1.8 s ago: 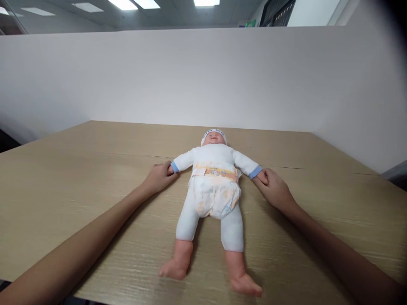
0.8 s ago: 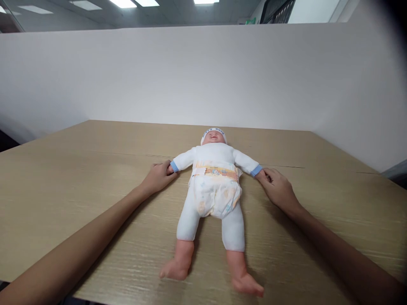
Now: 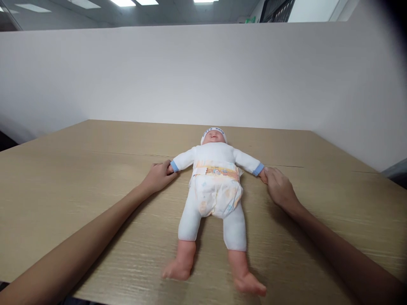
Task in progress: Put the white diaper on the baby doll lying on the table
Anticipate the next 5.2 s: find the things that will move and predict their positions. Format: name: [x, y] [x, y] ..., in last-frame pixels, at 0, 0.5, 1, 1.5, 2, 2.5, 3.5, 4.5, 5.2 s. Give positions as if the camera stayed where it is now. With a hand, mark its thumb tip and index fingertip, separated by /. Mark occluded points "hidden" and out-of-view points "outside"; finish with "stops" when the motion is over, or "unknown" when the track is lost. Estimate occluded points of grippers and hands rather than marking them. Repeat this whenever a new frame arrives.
right hand: [266, 170]/[262, 177] [262, 169]/[261, 176] [267, 167]/[266, 177] [267, 167]/[267, 179] [267, 166]/[268, 179] [266, 167]/[265, 178] [264, 169]/[262, 173] [263, 169]/[262, 173] [255, 175]/[260, 170]

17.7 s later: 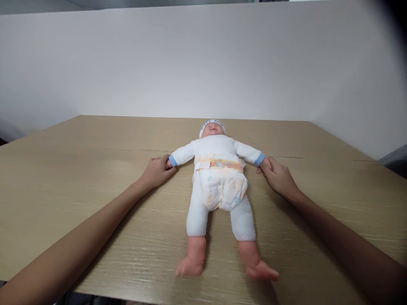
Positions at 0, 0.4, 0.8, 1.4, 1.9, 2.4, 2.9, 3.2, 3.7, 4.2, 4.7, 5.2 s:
right hand: [261, 163]/[260, 170] [256, 166]/[261, 164] [258, 165]/[260, 163] [258, 165]/[261, 167] [258, 165]/[263, 162] [258, 166]/[262, 171] [257, 168]/[264, 159] stops

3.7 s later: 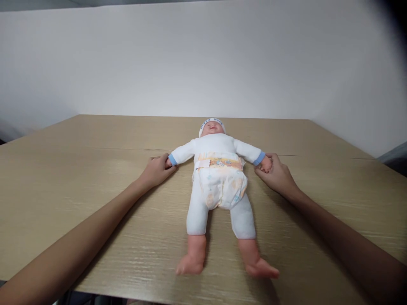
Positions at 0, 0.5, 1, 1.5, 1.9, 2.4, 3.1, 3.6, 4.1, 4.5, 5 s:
right hand: [257, 168]/[264, 157] [258, 168]/[262, 158] [257, 168]/[262, 158] [261, 168]/[263, 156] [259, 166]/[260, 161] [256, 164]/[259, 163] [260, 161]/[262, 165] [263, 155]/[265, 168] [268, 151]/[268, 167] [268, 153]/[264, 164] [259, 160]/[262, 160]

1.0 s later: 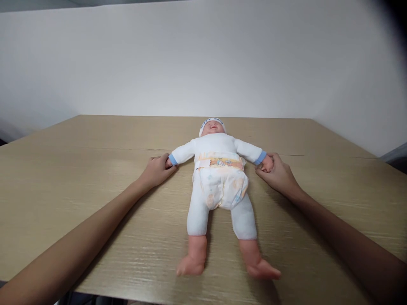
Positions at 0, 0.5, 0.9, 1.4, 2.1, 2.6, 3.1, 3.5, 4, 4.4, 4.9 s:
right hand: [258, 168]/[263, 157] [262, 168]/[264, 156] [260, 165]/[261, 160] [257, 164]/[260, 163] [261, 160]/[263, 165] [264, 155]/[266, 167] [269, 150]/[269, 167] [269, 152]/[265, 164] [260, 160]/[263, 159] [257, 163]/[262, 161] [258, 163]/[263, 161]

